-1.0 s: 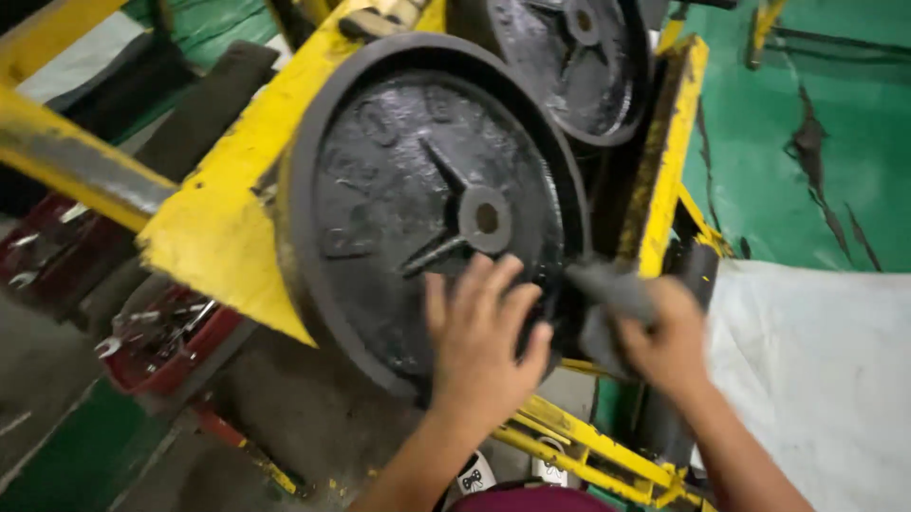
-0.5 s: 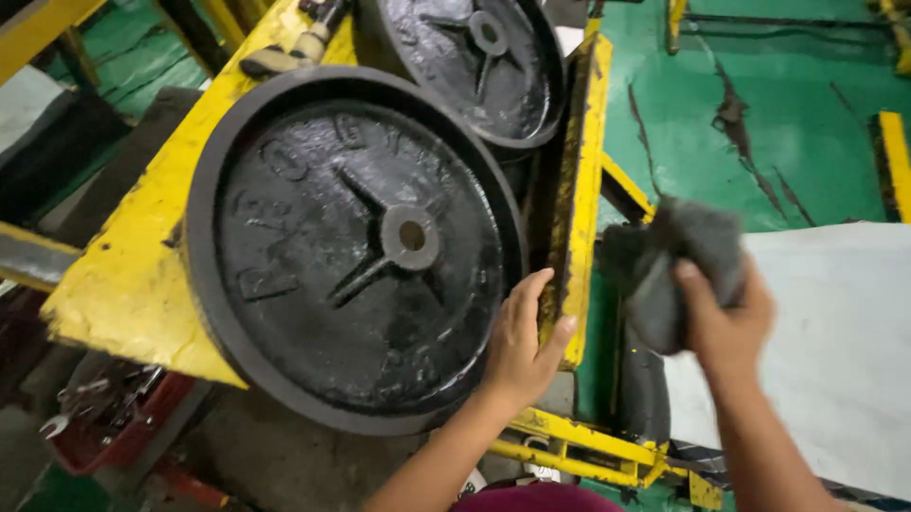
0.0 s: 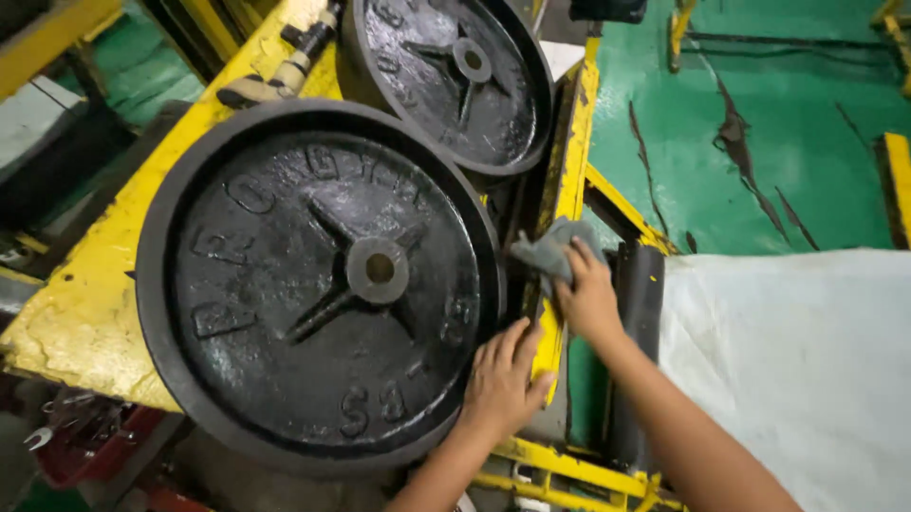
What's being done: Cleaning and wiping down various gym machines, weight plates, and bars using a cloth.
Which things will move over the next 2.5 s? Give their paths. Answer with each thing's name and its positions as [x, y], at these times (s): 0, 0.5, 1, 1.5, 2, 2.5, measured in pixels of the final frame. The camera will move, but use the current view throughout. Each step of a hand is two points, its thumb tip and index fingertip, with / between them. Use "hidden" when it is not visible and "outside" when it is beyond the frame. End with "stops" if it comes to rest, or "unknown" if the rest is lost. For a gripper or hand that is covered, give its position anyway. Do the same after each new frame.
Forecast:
gray cleaning cloth: [559, 250] [562, 237] [566, 353] outside outside outside
left hand: [549, 368]/[533, 323] [544, 364]/[542, 325] [550, 361]/[545, 324] [570, 375]/[567, 334] outside outside
right hand: [557, 282]/[562, 246] [572, 272]/[576, 235] [579, 378]/[580, 340] outside/[638, 489] outside outside

